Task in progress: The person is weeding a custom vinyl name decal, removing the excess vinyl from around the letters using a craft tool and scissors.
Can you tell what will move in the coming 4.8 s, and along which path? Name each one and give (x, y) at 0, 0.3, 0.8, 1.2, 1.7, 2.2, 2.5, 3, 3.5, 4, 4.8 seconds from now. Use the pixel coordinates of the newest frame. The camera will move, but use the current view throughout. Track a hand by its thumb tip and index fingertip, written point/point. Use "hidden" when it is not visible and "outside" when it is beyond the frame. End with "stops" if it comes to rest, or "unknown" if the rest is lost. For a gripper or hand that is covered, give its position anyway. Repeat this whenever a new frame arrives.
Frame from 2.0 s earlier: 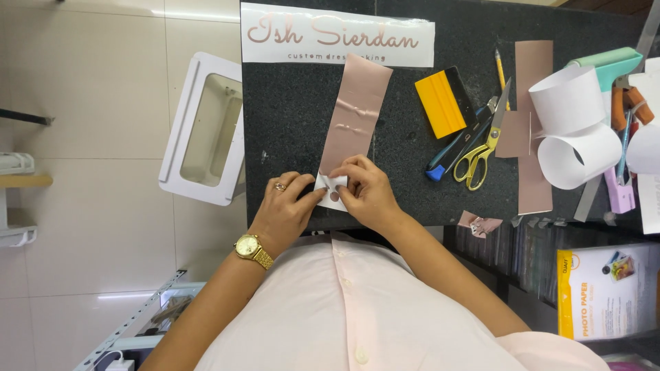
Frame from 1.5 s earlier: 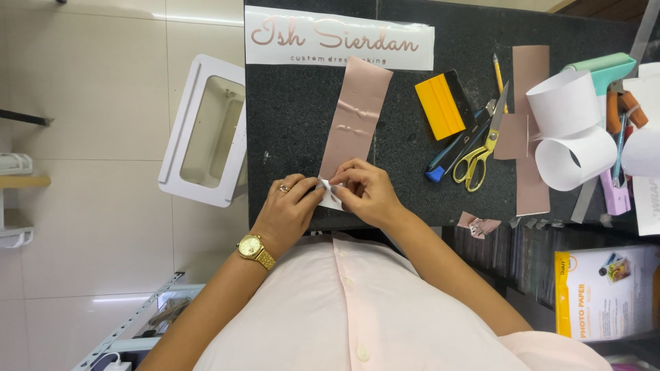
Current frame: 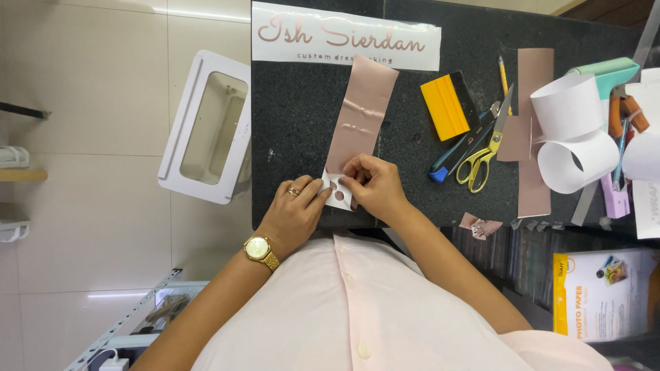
rose-gold vinyl strip: (360, 130) (361, 130) (360, 130) (360, 128) (361, 129) (361, 128) (363, 130) (365, 131) (366, 129) (400, 154) (455, 156)
curled white transfer tape backing: (579, 162) (579, 162) (579, 162) (579, 162) (579, 162) (579, 162) (579, 162) (579, 162) (579, 162) (590, 160) (423, 142)
left hand: (323, 200)/(330, 191) (328, 202)/(334, 190) (328, 209)/(334, 198) (330, 208)/(332, 198) (326, 209)/(332, 196) (327, 209)/(332, 197) (327, 208)/(333, 195) (335, 197)/(331, 197) (312, 183)/(319, 172) (356, 200)/(373, 161) (447, 138)/(444, 87)
right hand: (341, 182)/(343, 175) (342, 182)/(340, 174) (337, 179)/(336, 169) (337, 178)/(336, 175) (344, 168)/(340, 165) (344, 179)/(337, 170) (338, 181)/(336, 173) (342, 195)/(335, 173) (338, 192)/(327, 178) (615, 169)/(645, 160) (441, 190)/(442, 147)

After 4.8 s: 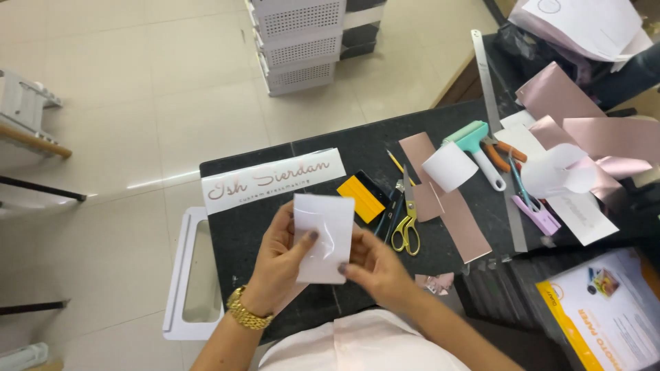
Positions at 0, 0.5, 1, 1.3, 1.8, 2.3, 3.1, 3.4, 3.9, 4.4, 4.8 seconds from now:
curled white transfer tape backing: (323, 237) (295, 272) (293, 230) (318, 219) (327, 228) (331, 233) (288, 268) (277, 277) stops
left hand: (316, 235)/(308, 202) (295, 244)/(300, 245) (322, 250)/(323, 255) (324, 251)/(319, 252) (322, 254)/(319, 255) (323, 253)/(320, 256) (273, 269)/(279, 258) (327, 245)/(326, 240) (330, 248)/(328, 246) stops
right hand: (337, 270)/(335, 237) (312, 250)/(300, 243) (328, 257)/(313, 245) (333, 258)/(314, 249) (335, 258)/(317, 248) (335, 257)/(317, 246) (342, 244)/(339, 234) (335, 245)/(329, 239) (334, 249)/(332, 244) stops

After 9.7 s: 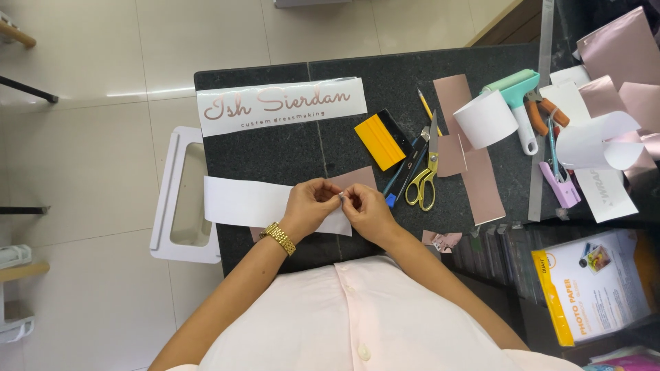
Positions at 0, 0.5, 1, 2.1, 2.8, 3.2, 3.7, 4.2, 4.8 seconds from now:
curled white transfer tape backing: (276, 205) (279, 207) (292, 178) (486, 152) (499, 133) stops
clear transfer tape strip: hidden hidden (292, 178) (241, 143) (57, 201) (236, 176) (298, 154) (306, 143) (329, 192)
yellow squeegee with black edge: (384, 140) (384, 140) (384, 140) (384, 140) (397, 133) (402, 133) (408, 134) (415, 134) (415, 134)
gold-handled scissors: (430, 170) (430, 170) (430, 170) (430, 170) (444, 161) (445, 164) (446, 170) (449, 180) (449, 180)
left hand: (343, 199)/(342, 193) (337, 201)/(341, 196) (337, 199)/(343, 196) (73, 214)/(61, 205) outside (170, 177)/(153, 166) (145, 162)/(134, 109) (226, 148)/(303, 138) (242, 223)/(240, 204)
right hand: (344, 199)/(345, 203) (357, 200)/(357, 202) (365, 188)/(364, 188) (565, 161)/(564, 161) (399, 178)/(387, 153) (366, 163)/(377, 136) (361, 91)/(325, 119) (392, 57)/(383, 68) (418, 179)/(422, 159)

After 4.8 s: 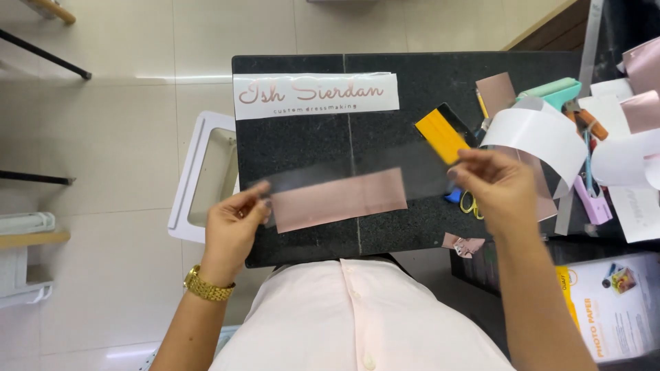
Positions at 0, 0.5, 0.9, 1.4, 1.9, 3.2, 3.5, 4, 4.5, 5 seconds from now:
clear transfer tape strip: (359, 180) (339, 201) stops
yellow squeegee with black edge: (445, 132) (445, 132) (445, 132) (445, 132) (445, 132) (445, 132) (445, 132) (438, 121) (346, 192) (334, 202)
left hand: (269, 203)/(268, 185) (270, 217)/(254, 201) (271, 217)/(255, 203) (271, 217)/(264, 210) (274, 215)/(265, 210) (275, 214)/(268, 208) (274, 213)/(267, 207) (274, 214)/(267, 208) (270, 215)/(257, 204) (271, 216)/(259, 206)
right hand: (451, 174)/(456, 155) (411, 191)/(423, 171) (410, 190)/(422, 171) (412, 191)/(423, 171) (409, 190)/(423, 169) (368, 223)/(380, 181) (296, 258)/(297, 205) (435, 142)/(457, 98) (346, 210)/(344, 167) (338, 217)/(329, 176)

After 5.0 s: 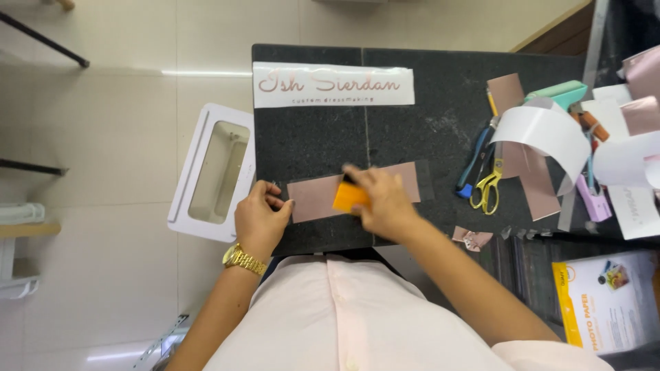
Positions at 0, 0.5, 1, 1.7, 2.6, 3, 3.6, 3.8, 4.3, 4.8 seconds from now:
rose-gold vinyl strip: (349, 192) (349, 192) (360, 192) (506, 144) (393, 168) (379, 171) (358, 155) (360, 160) (361, 165) (362, 174)
clear transfer tape strip: (349, 192) (349, 192) (358, 192) (497, 146) (391, 168) (377, 171) (356, 156) (359, 161) (360, 166) (361, 175)
yellow squeegee with black edge: (353, 194) (348, 183) (468, 183) (553, 191) (405, 152) (485, 110) (477, 108) stops
white printed vinyl backing paper: hidden hidden hidden hidden (410, 160) (389, 166) (363, 151) (366, 156) (366, 158) (404, 142)
left hand: (290, 206)/(278, 197) (291, 207)/(282, 198) (308, 203)/(305, 185) (569, 77)/(602, 76) (348, 221)/(351, 205) (341, 199)/(333, 204) (328, 207)/(329, 203) (325, 211)/(327, 207) (322, 220)/(323, 213) (316, 225)/(316, 218)
right hand: (355, 210)/(347, 169) (339, 201)/(357, 158) (453, 180)/(487, 160) (534, 185)/(566, 176) (383, 172)/(400, 140) (467, 112)/(499, 89) (339, 194)/(340, 180) (335, 204)/(333, 199) (375, 158)/(374, 159) (447, 127)/(445, 127)

